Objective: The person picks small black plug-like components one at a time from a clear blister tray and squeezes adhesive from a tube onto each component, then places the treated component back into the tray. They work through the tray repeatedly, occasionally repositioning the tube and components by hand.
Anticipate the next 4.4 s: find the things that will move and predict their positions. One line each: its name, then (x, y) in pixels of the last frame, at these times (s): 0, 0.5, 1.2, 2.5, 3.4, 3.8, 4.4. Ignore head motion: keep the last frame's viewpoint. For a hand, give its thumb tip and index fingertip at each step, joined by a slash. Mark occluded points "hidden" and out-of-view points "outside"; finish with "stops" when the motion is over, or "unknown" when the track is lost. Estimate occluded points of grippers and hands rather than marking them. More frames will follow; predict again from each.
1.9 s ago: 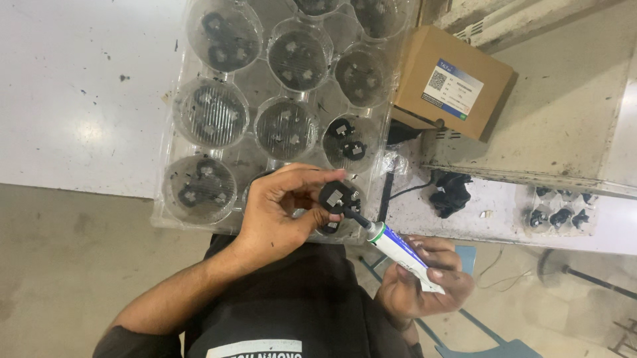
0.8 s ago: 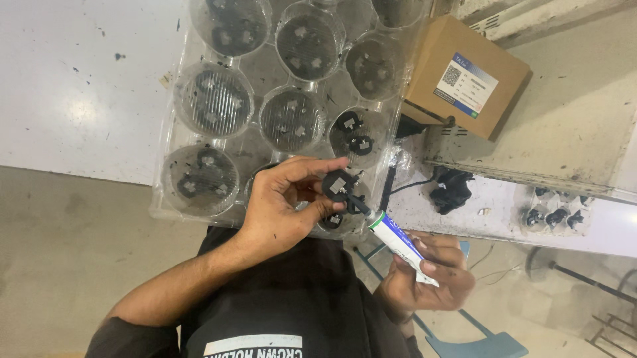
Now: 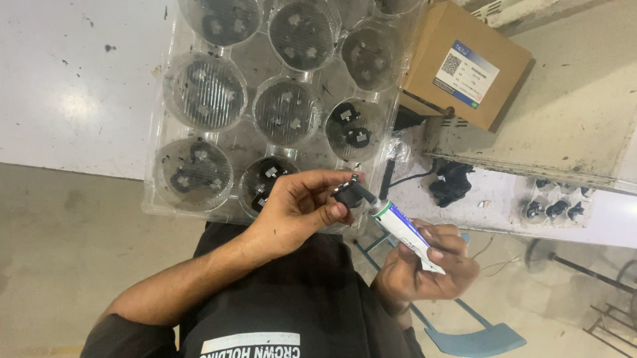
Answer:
white and blue adhesive tube: (402, 230) (400, 228) (470, 232) (516, 205) (501, 208) (482, 214) (420, 236)
round black plug-like component: (347, 194) (345, 190) (349, 146) (348, 133) (340, 141) (350, 171) (353, 191)
left hand: (342, 210)/(355, 176) (334, 203)/(350, 178) (355, 156)/(343, 138) (365, 137)/(359, 117) (352, 152)/(332, 136) (361, 188)/(343, 160) (348, 205)/(357, 172)
right hand: (407, 233)/(435, 250) (402, 232)/(431, 247) (477, 244)/(496, 255) (526, 217)/(548, 224) (507, 218)/(533, 224) (493, 228)/(515, 222) (426, 246)/(462, 249)

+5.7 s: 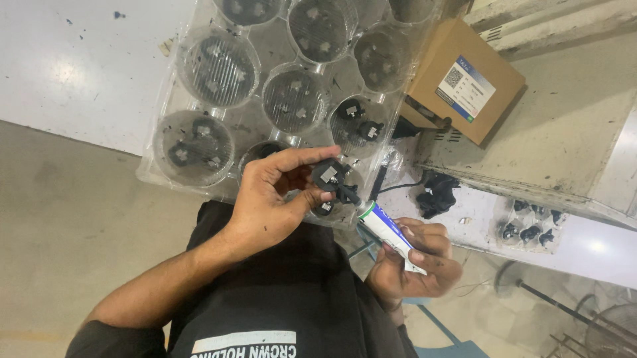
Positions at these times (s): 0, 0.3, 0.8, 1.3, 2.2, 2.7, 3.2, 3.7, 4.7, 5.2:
white and blue adhesive tube: (386, 232) (384, 230) (391, 226) (390, 224) (469, 228) (474, 253) (482, 308) (505, 276) (534, 274) (553, 283)
clear blister tray full of black components: (530, 224) (530, 224) (530, 224) (530, 224) (530, 224) (530, 224) (530, 224) (530, 224) (530, 224) (547, 216)
round black plug-like component: (328, 175) (331, 178) (341, 194) (336, 190) (346, 148) (333, 144) (349, 155) hidden hidden hidden
left hand: (325, 195)/(338, 152) (331, 197)/(340, 158) (331, 206)/(344, 177) (323, 201)/(340, 177) (346, 161)/(343, 136) (339, 156)/(319, 138) (359, 179)/(354, 152) (444, 281)/(448, 266) (524, 280)/(525, 269) (564, 179)/(572, 168)
right hand: (389, 236)/(420, 251) (386, 231)/(416, 248) (392, 228)/(424, 245) (392, 227)/(423, 244) (483, 243)/(497, 233) (478, 269)/(481, 256) (470, 315)/(475, 309) (504, 273)/(503, 267) (531, 259)/(540, 266) (549, 264)/(554, 277)

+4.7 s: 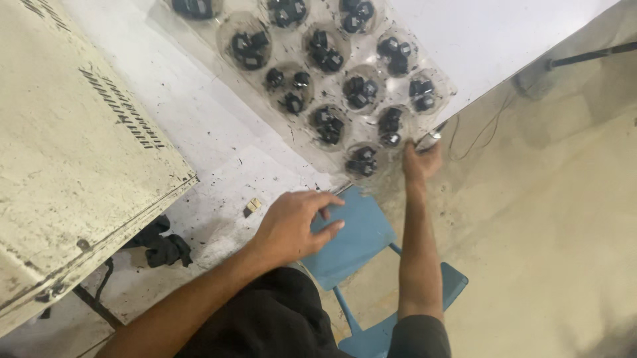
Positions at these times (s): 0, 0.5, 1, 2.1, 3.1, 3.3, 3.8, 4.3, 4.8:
white and blue adhesive tube: (429, 140) (471, 121) (475, 118) (548, 184) (514, 340) (380, 300) hidden hidden outside
clear blister tray full of black components: (323, 60) (356, 67) (357, 79) (374, 194) outside outside outside outside outside
left hand: (337, 230)/(337, 206) (263, 31)/(243, 8) (235, 37)/(214, 15) (254, 166)/(247, 142) outside outside outside outside outside
right hand: (408, 126)/(429, 121) (445, 102)/(471, 107) (449, 100)/(485, 100) (534, 181)/(550, 179) (456, 328)/(490, 327) (331, 295)/(361, 275) unknown

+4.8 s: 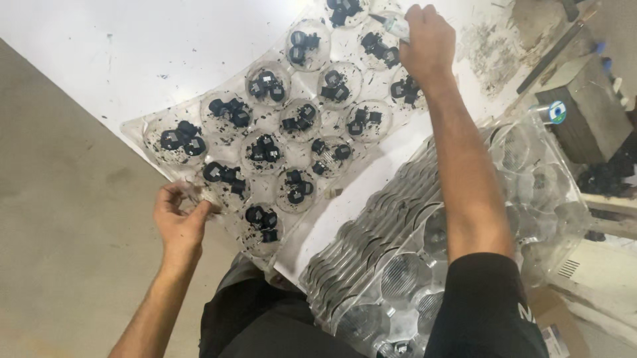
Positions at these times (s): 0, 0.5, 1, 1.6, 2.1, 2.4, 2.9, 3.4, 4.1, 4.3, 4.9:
white and blue adhesive tube: (396, 27) (406, 54) (514, 207) outside outside outside outside outside outside stops
clear blister tray full of black components: (299, 119) (306, 116) (371, 343) stops
round black plug-like component: hidden hidden (335, 158) (328, 165) outside outside outside outside outside outside outside
left hand: (207, 201)/(189, 183) (211, 203)/(173, 181) (330, 154)/(342, 148) (344, 171)/(346, 157) outside outside outside outside outside outside outside
right hand: (403, 32)/(407, 14) (404, 59)/(413, 47) (503, 207)/(498, 197) outside outside outside outside outside outside outside outside

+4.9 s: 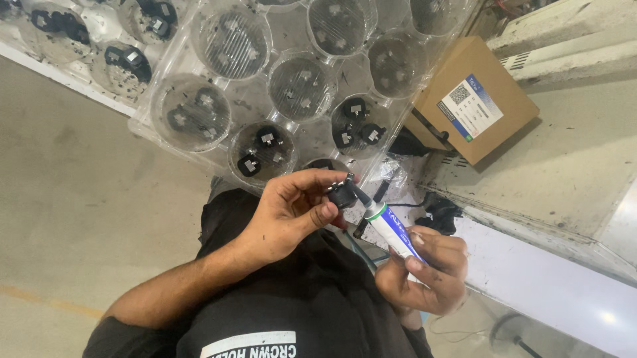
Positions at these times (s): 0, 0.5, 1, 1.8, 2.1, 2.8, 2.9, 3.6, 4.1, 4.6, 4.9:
white and blue adhesive tube: (392, 231) (390, 231) (402, 223) (429, 229) (415, 221) (309, 192) (299, 191) (239, 164) (203, 163) (196, 161) (197, 161)
round black plug-like component: (341, 194) (339, 192) (308, 171) (279, 166) stops
round black plug-like component: hidden hidden hidden hidden hidden (117, 56) (117, 55) (100, 65) (109, 63) (124, 73) (128, 74)
left hand: (333, 209)/(347, 176) (324, 202)/(342, 179) (294, 187)/(317, 153) (275, 176)/(286, 151) (168, 78)/(160, 56) (112, 64)/(125, 38) (115, 59)/(130, 45) (91, 88)/(93, 24) (105, 88)/(103, 29) (108, 92)/(124, 44) (115, 94)/(128, 44)
right hand: (403, 239)/(415, 255) (398, 236)/(413, 251) (409, 227)/(434, 248) (427, 232)/(455, 251) (411, 225)/(435, 246) (305, 198)/(332, 217) (297, 198)/(323, 215) (233, 175)/(276, 182) (206, 167)/(223, 187) (210, 171)/(197, 175) (214, 175)/(198, 177)

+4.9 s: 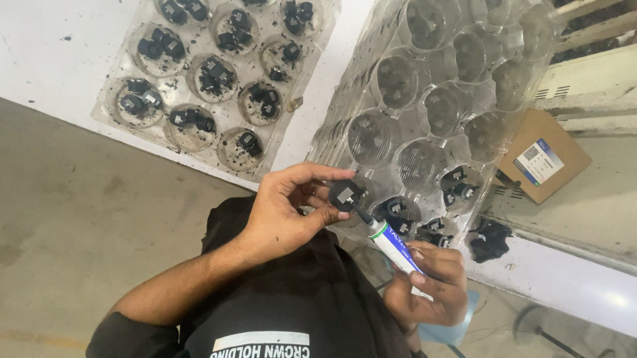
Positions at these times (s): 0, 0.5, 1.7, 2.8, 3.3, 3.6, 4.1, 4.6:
white and blue adhesive tube: (396, 252) (399, 252) (409, 243) (458, 244) (435, 227) (462, 224) (492, 228) (491, 261)
round black plug-like component: (344, 195) (348, 193) (360, 204) (339, 185) stops
round black plug-like component: (249, 142) (249, 142) (249, 142) (249, 142) (251, 147) (251, 149) (326, 173) (437, 217)
left hand: (335, 210)/(349, 176) (343, 209)/(352, 175) (348, 212)/(362, 194) (283, 143)/(279, 135) (243, 145)/(250, 134) (246, 152)/(251, 137) (328, 187)/(312, 151) (439, 228)/(446, 199)
right hand: (400, 258)/(421, 270) (400, 254)/(421, 271) (409, 247)/(433, 264) (460, 251)/(483, 267) (436, 232)/(460, 245) (466, 227)/(489, 236) (493, 240)/(525, 245) (493, 261)/(529, 282)

